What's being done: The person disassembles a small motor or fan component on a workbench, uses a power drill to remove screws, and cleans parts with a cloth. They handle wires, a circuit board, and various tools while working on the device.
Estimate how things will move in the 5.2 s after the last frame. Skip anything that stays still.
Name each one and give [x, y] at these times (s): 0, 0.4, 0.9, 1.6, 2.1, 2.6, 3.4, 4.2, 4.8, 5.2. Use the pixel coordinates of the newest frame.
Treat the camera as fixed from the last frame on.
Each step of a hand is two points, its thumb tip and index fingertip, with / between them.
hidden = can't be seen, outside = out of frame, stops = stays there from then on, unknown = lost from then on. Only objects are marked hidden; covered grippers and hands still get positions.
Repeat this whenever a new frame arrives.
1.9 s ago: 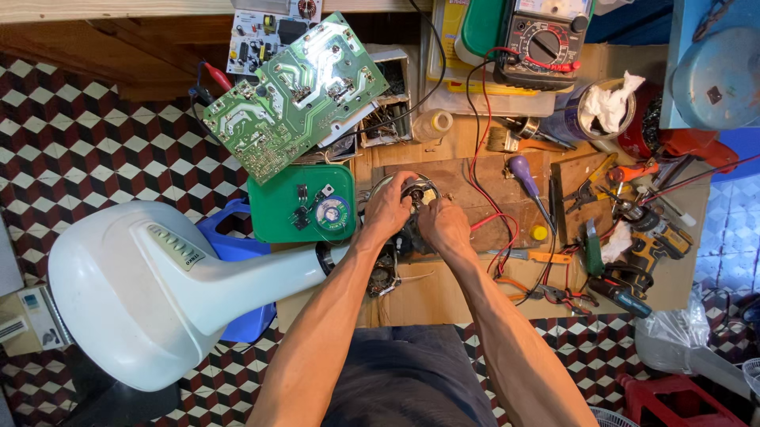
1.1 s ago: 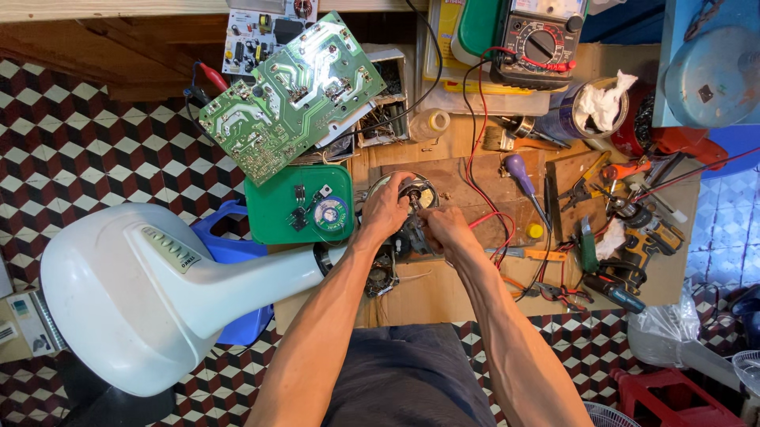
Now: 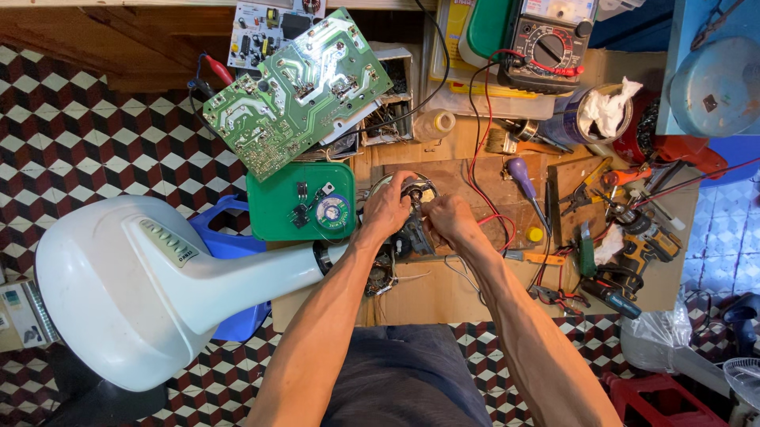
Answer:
right hand: [423, 206]/[424, 222] [419, 199]/[415, 209] [423, 208]/[418, 222] [434, 211]/[433, 211] [434, 212]/[434, 214] [434, 211]/[435, 213] [427, 206]/[427, 216] [429, 210]/[430, 214] [416, 206]/[424, 215] [414, 203]/[422, 210]

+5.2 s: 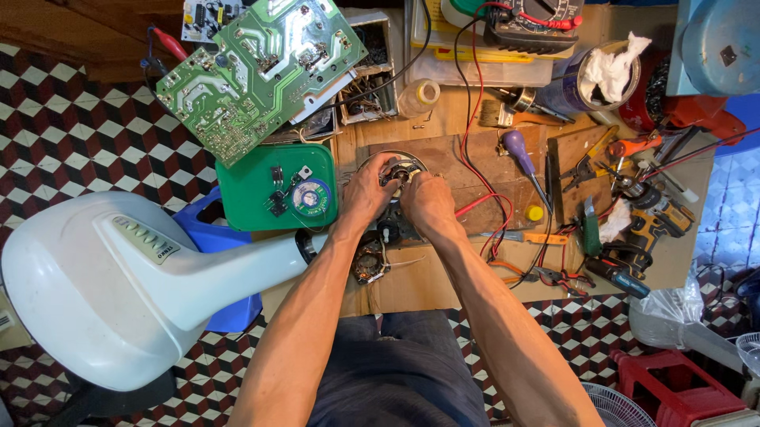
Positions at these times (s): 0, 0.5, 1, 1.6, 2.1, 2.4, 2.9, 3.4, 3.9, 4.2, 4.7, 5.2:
right hand: [407, 186]/[416, 193] [409, 191]/[419, 201] [408, 188]/[417, 199] [413, 192]/[420, 198] [409, 188]/[419, 198] [410, 191]/[419, 200] [413, 190]/[419, 197] [409, 184]/[417, 193] [412, 194]/[421, 208] [413, 194]/[418, 202] [447, 198]/[448, 209] [452, 194]/[460, 201]

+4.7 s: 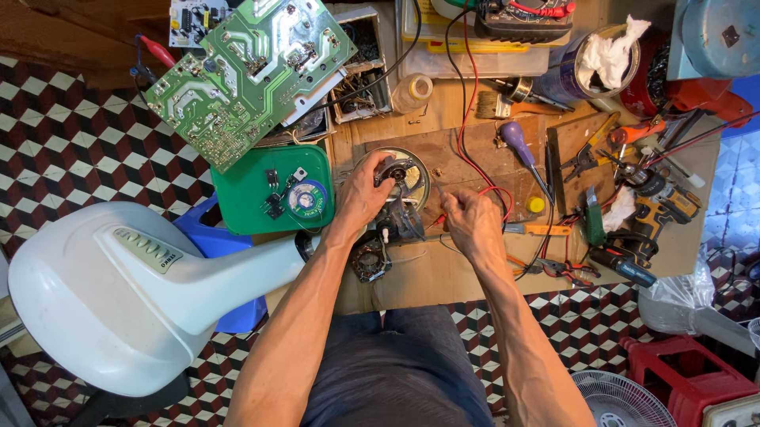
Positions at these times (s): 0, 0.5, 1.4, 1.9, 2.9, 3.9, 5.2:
metal fan motor housing with black gearbox: [398, 192] [399, 189] [399, 195] [396, 196] [390, 243] [390, 243] [369, 210]
long metal tweezers: [441, 190] [448, 181] hidden hidden [465, 173] stops
left hand: [392, 180]/[387, 158] [395, 182]/[386, 159] [395, 203]/[388, 184] [388, 198]/[381, 177] [344, 237]/[364, 234] [407, 268]/[396, 254] [378, 238]/[362, 216]
right hand: [445, 193]/[447, 203] [451, 189]/[460, 195] [411, 143]/[434, 152] [423, 149]/[443, 160] [501, 281]/[496, 266] [575, 298]/[568, 278] [379, 216]/[381, 203]

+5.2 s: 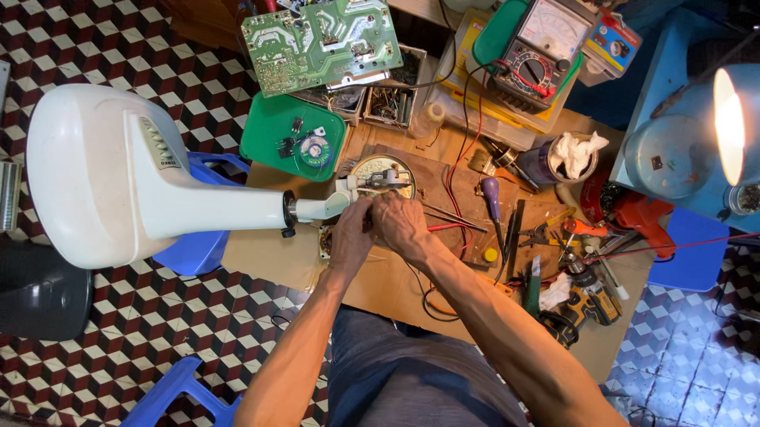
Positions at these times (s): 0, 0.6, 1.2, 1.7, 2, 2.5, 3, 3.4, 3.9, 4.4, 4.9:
metal fan motor housing with black gearbox: [382, 196] [402, 193] [394, 203] [395, 205] [394, 204] [393, 207] stops
left hand: [377, 226]/[374, 201] [393, 218]/[393, 205] [385, 222]/[379, 199] [385, 222]/[381, 203] [387, 222]/[378, 204] [391, 227]/[386, 203] [391, 229]/[386, 205] [395, 232]/[379, 200] [398, 228]/[385, 197] [403, 234]/[390, 196] [402, 230]/[389, 192]
right hand: [382, 216]/[388, 207] [394, 226]/[397, 227] [390, 224]/[398, 229] [392, 233]/[396, 225] [392, 219]/[399, 227] [400, 221]/[397, 238] [397, 222]/[403, 229] [393, 220]/[398, 212] [400, 204]/[411, 215] [400, 204]/[406, 205] [396, 196]/[406, 202]

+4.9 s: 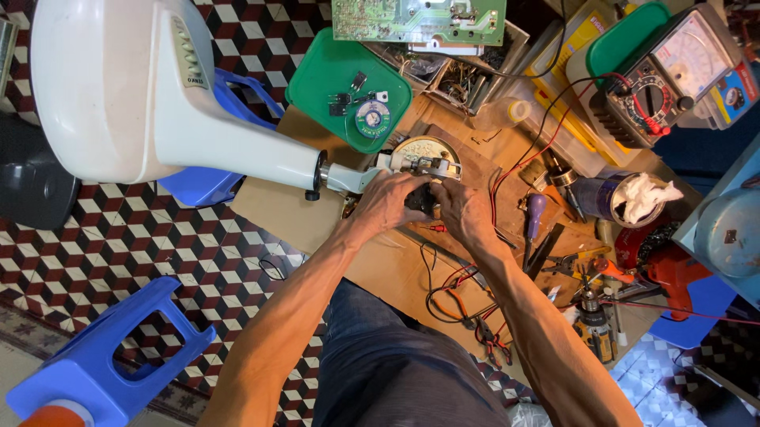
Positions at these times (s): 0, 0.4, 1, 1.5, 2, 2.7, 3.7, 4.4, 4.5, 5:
metal fan motor housing with black gearbox: [424, 197] [422, 196] [423, 197] [423, 198] [423, 200] [426, 195] [433, 171] [428, 180] [429, 184] [429, 186]
yellow and black cordless drill: [596, 331] [596, 331] [596, 331] [596, 331] [596, 331] [596, 331] [596, 331] [646, 389] [619, 347] [550, 257]
left hand: [428, 223]/[428, 177] [426, 218]/[426, 178] [427, 218]/[425, 178] [423, 221]/[424, 177] [426, 224]/[426, 176] [431, 215]/[432, 178] [437, 192]/[419, 161] [431, 197]/[415, 167] [430, 201]/[418, 166] [431, 197]/[427, 169]
right hand: [435, 185]/[441, 194] [434, 183]/[438, 205] [440, 186]/[442, 204] [443, 197]/[445, 193] [437, 194]/[441, 195] [440, 187]/[441, 189] [550, 339]/[548, 344] [601, 376]/[610, 360] [578, 342]/[585, 325] [509, 261]/[516, 249]

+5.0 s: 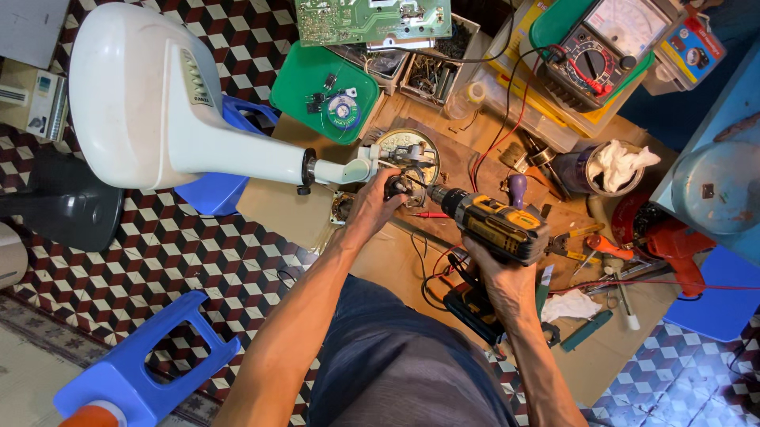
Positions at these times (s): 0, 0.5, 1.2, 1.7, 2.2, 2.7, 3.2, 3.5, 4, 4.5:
yellow and black cordless drill: [496, 230] [492, 225] [482, 212] [484, 214] [487, 217] [502, 231] [488, 233] [481, 231] [482, 230] [473, 232]
right hand: [467, 242]/[476, 232] [464, 240]/[472, 232] [450, 230]/[456, 235] [450, 230]/[458, 235] [452, 232]/[458, 239] [466, 245]/[469, 249] [453, 249]/[456, 253] [450, 247]/[455, 251] [452, 247]/[455, 253] [442, 250]/[451, 254]

